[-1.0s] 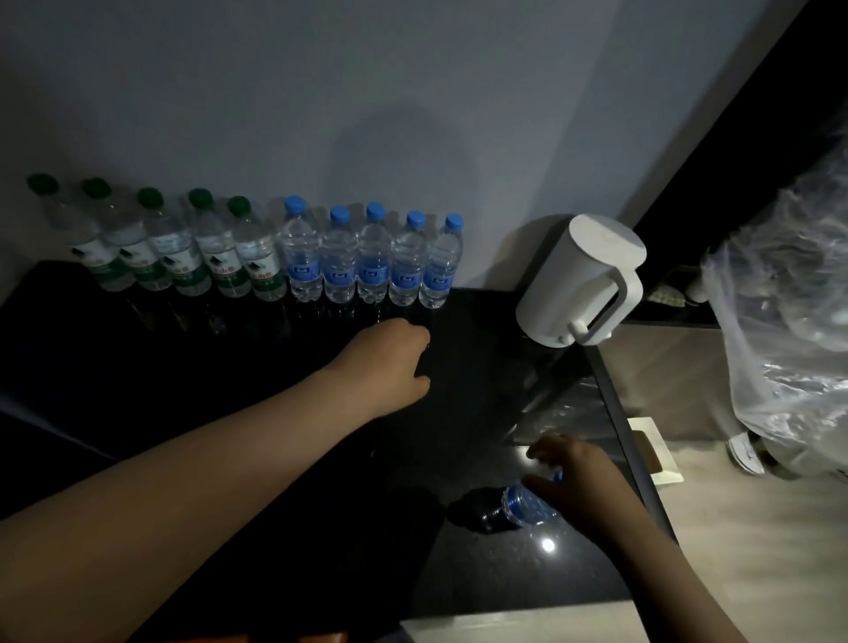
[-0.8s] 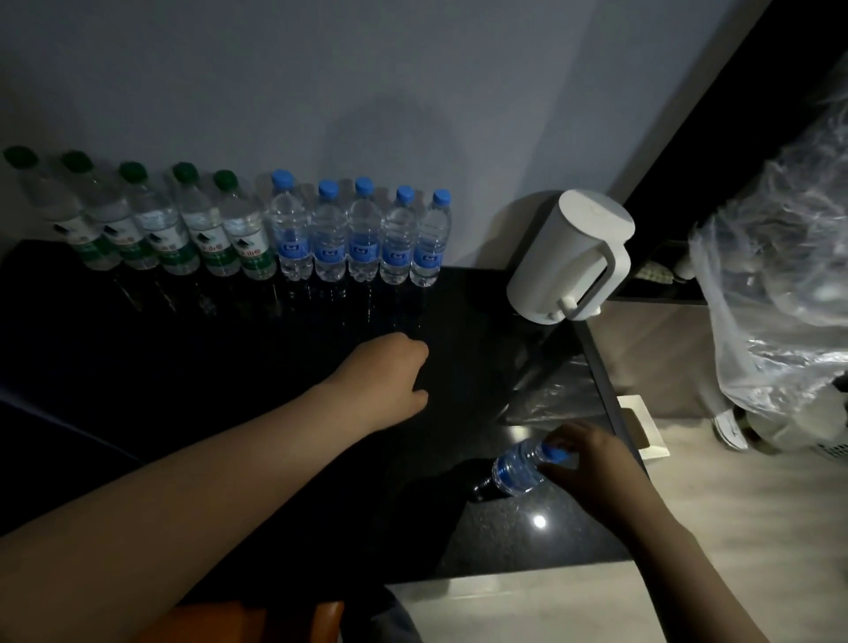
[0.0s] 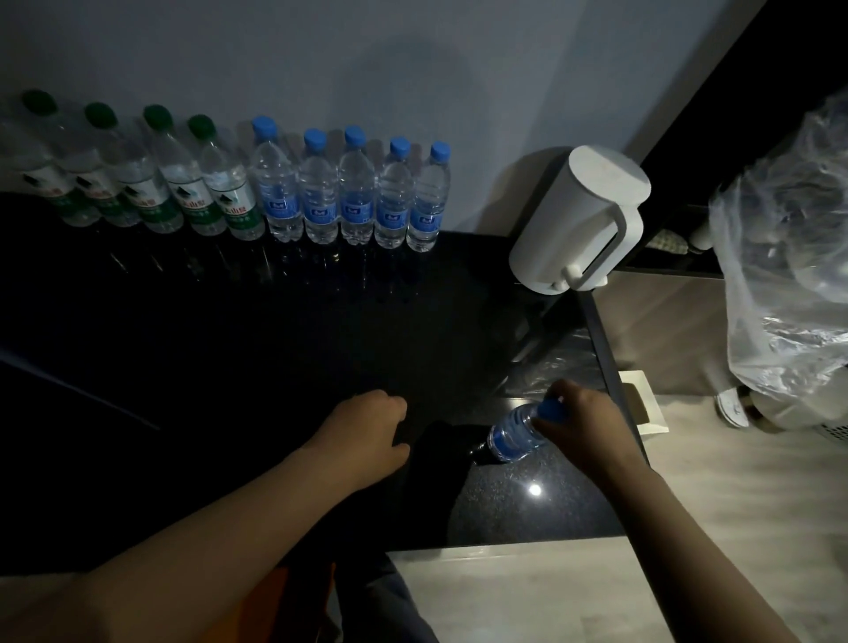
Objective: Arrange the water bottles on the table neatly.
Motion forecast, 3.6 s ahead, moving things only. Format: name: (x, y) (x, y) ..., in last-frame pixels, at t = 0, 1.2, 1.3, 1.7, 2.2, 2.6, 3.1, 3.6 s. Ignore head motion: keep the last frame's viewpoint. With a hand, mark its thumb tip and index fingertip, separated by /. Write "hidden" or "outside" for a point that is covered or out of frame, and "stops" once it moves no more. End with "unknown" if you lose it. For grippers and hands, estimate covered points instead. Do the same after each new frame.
small water bottle with blue cap and blue label: (522, 431) (470, 232) (468, 229) (469, 214) (466, 211) (462, 207) (454, 204) (454, 205)
left hand: (414, 443)/(412, 417) (378, 290)/(370, 277) (377, 283)/(369, 271) (375, 273)/(367, 263) (380, 266)/(373, 258) (375, 269)/(367, 260) stops
right hand: (536, 417)/(544, 397) (480, 208)/(496, 208) (479, 205)/(495, 207) (478, 202)/(484, 185) (477, 200)/(476, 187) (470, 191)/(464, 179) stops

